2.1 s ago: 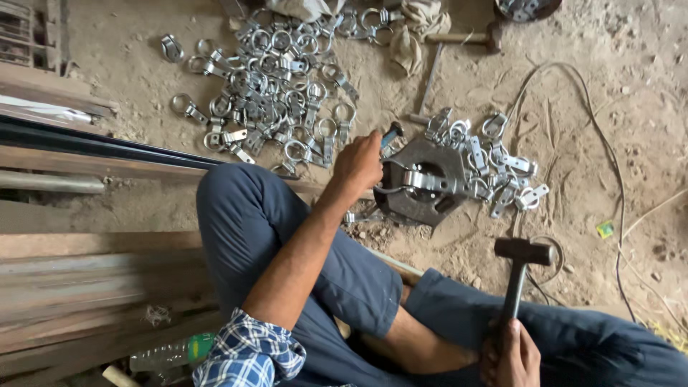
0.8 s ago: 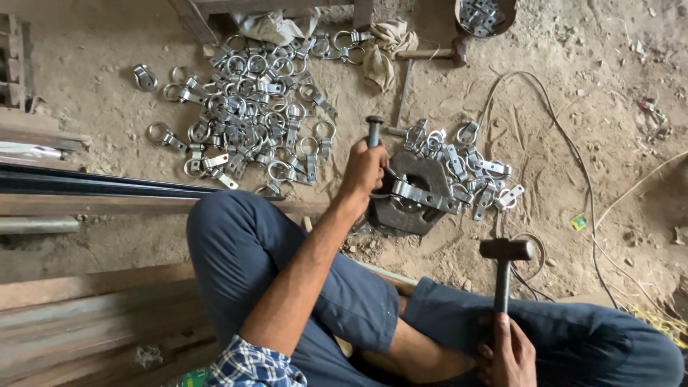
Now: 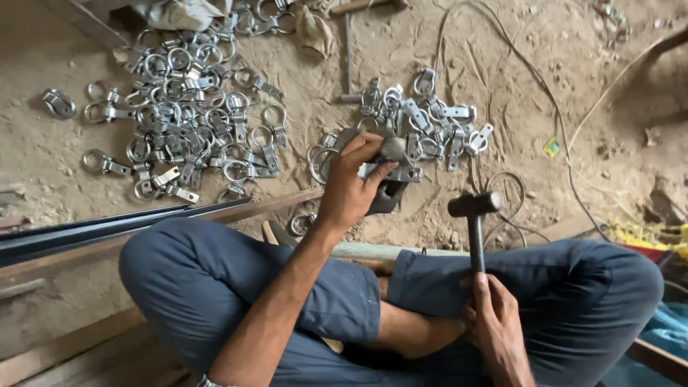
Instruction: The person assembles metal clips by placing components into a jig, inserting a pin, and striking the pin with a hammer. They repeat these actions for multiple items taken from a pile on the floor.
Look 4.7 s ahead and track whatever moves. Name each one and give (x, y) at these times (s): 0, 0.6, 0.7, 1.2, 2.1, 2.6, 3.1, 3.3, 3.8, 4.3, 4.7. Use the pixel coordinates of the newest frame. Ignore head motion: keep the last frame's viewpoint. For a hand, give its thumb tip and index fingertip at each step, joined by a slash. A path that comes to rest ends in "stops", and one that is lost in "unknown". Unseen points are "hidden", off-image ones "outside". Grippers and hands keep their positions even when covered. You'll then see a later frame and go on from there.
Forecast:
steel punch with blue band: (389, 153) (385, 165) (383, 166) stops
metal clip with ring: (396, 172) (406, 164) (406, 163) (405, 162) (405, 163) (407, 164) (406, 164) (406, 164) (407, 163) (402, 166) (407, 163)
left hand: (399, 165)/(397, 150) (397, 171)/(405, 151) (396, 172)/(402, 153) (398, 171)/(402, 155) (399, 169)/(402, 155) (396, 169)/(398, 154) (393, 172)/(397, 158) (396, 172)/(399, 156) (397, 171)/(400, 157) (391, 177)/(399, 160) (395, 173)/(401, 156)

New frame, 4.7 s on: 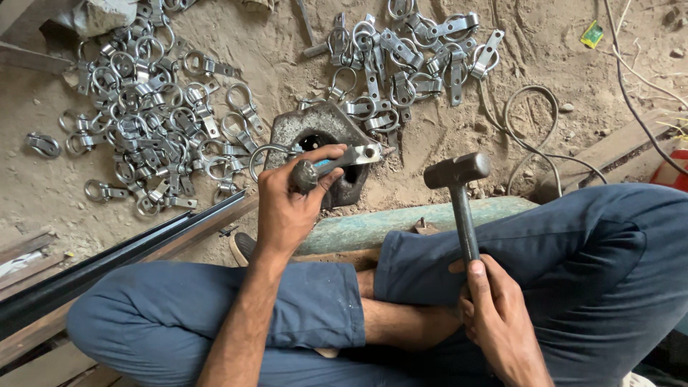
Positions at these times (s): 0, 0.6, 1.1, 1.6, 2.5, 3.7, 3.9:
small sledge hammer with dark metal handle: (461, 210) (461, 210) (460, 210) (455, 221) outside (496, 256) (501, 248)
steel punch with blue band: (315, 172) (319, 173) (322, 169) (331, 176) (362, 170) (311, 175) (311, 181)
metal clip with ring: (351, 156) (351, 157) (351, 155) (361, 155) (312, 151) (287, 161) (285, 162)
left hand: (341, 172)/(340, 150) (343, 175)/(344, 153) (347, 169)/(346, 147) (349, 177)/(346, 159) (361, 190)/(362, 163) (334, 183)/(331, 166) (337, 189)/(332, 169)
right hand: (472, 264)/(450, 274) (470, 259)/(450, 275) (470, 264)/(450, 274) (466, 275)/(447, 285) (553, 367)/(531, 334) (502, 310)/(475, 315) (505, 304)/(478, 309)

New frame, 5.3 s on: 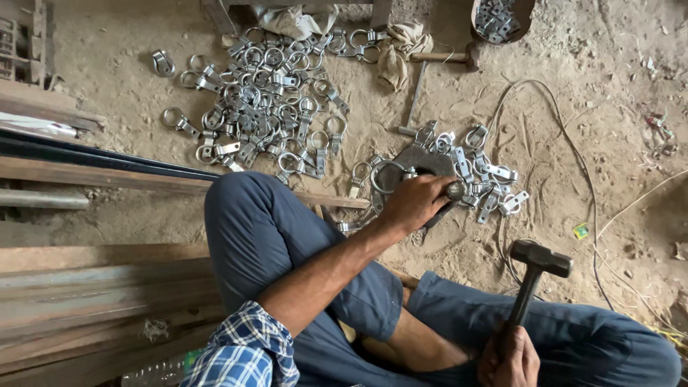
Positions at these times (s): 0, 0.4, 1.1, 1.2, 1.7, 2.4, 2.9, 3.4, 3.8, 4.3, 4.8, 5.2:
small sledge hammer with dark metal handle: (528, 288) (513, 286) (512, 280) (512, 281) (512, 279) (510, 275) (509, 276) (546, 261) (491, 258) (504, 283) (510, 273) (489, 235)
steel punch with blue band: (449, 191) (378, 120) (443, 156) (447, 171) (447, 174) (448, 177) (453, 181) (456, 200) (445, 191) (456, 181) (406, 129) (402, 139)
metal clip with ring: (407, 175) (429, 184) (429, 184) (442, 186) (441, 187) (444, 185) (397, 172) (400, 190) (394, 188) (403, 182) (428, 191) (429, 194)
left hand: (451, 199)/(453, 181) (400, 143)/(383, 129) (449, 167)/(447, 162) (461, 179)/(457, 171) (461, 183)/(458, 176) (462, 185)/(462, 176) (460, 190)/(460, 182) (459, 206)/(458, 194) (459, 200)/(457, 193) (463, 192)/(459, 180) (418, 137)/(418, 142) (412, 138)/(403, 150)
right hand: (523, 331)/(497, 328) (509, 323)/(489, 329) (508, 318)/(486, 323) (509, 318)/(486, 323) (508, 316)/(485, 321) (507, 313)/(485, 318) (506, 316)/(483, 321) (540, 318)/(533, 311) (484, 304)/(493, 305) (497, 320)/(481, 325) (517, 310)/(496, 314) (504, 248)/(490, 264)

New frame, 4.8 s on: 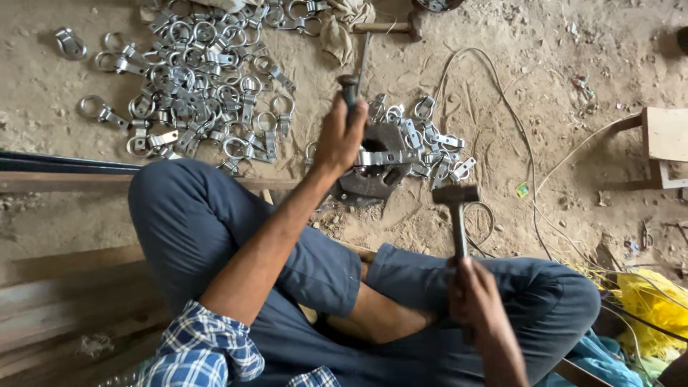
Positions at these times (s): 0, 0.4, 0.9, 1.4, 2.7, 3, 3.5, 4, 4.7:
small sledge hammer with dark metal handle: (459, 227) (439, 194) (466, 207) (451, 229) (445, 212) (445, 208) (444, 211) (535, 201) (442, 232)
steel punch with blue band: (349, 98) (348, 109) (347, 107) (346, 117) (388, 147) (390, 146) (393, 145) (410, 158) (389, 159)
metal clip with ring: (377, 158) (380, 162) (372, 155) (373, 161) (404, 143) (407, 139) (358, 143) (354, 162) (348, 158)
left hand: (361, 105)/(362, 111) (357, 107)/(350, 120) (355, 109)/(346, 117) (353, 122)/(350, 131) (405, 149)/(402, 140) (404, 148)/(403, 137) (406, 150)/(406, 138) (409, 164)/(407, 149) (384, 168)/(384, 164)
right hand: (467, 259)/(450, 266) (453, 205)/(442, 221) (475, 240)/(458, 247) (457, 258)/(440, 267) (449, 244)/(431, 253) (450, 239)/(433, 250) (454, 243)/(433, 253) (509, 252)/(504, 251) (437, 276)/(435, 277)

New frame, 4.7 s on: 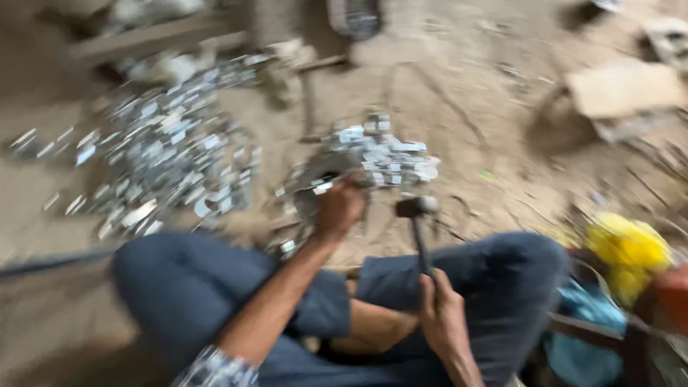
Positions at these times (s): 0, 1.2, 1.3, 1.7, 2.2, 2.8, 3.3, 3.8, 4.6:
steel punch with blue band: (357, 181) (362, 179) (362, 179) (358, 169) (274, 164) (292, 138) (350, 172) (353, 172) (338, 150)
metal clip with ring: (320, 188) (316, 194) (314, 193) (312, 197) (330, 187) (333, 188) (338, 188) (343, 186) (348, 184)
left hand: (354, 190)/(354, 186) (365, 186)/(360, 171) (363, 185)/(359, 170) (358, 179)/(356, 179) (293, 194)/(263, 169) (301, 148)/(300, 153) (349, 192)/(339, 175) (349, 187)/(341, 175) (336, 164)/(347, 157)
right hand: (424, 279)/(423, 280) (425, 265)/(414, 276) (423, 264)/(413, 277) (426, 271)/(416, 280) (427, 263)/(416, 275) stops

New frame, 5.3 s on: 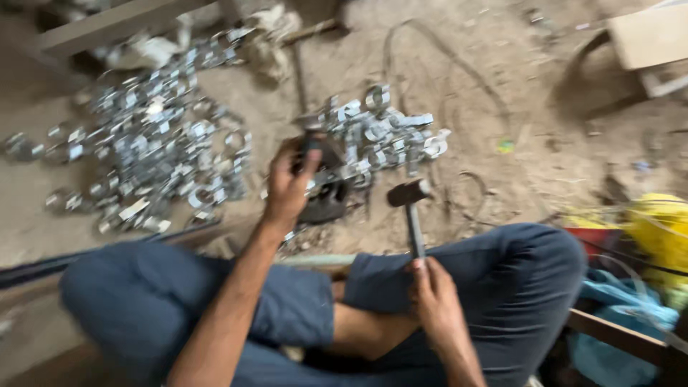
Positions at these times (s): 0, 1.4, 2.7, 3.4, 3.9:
small sledge hammer with dark metal handle: (414, 224) (413, 222) (402, 241) (421, 231) (419, 227)
steel punch with blue band: (308, 140) (329, 175) (346, 176) (345, 171) (334, 159)
metal clip with ring: (327, 175) (357, 168) (248, 227) (227, 229) (189, 240)
left hand: (316, 153)/(318, 146) (347, 180)/(343, 169) (348, 182)/(342, 161) (354, 179)/(350, 173) (340, 159)/(344, 165)
right hand: (417, 263)/(405, 274) (416, 258)/(404, 272) (409, 283)/(419, 288) (429, 266)/(418, 280) (428, 263)/(419, 278)

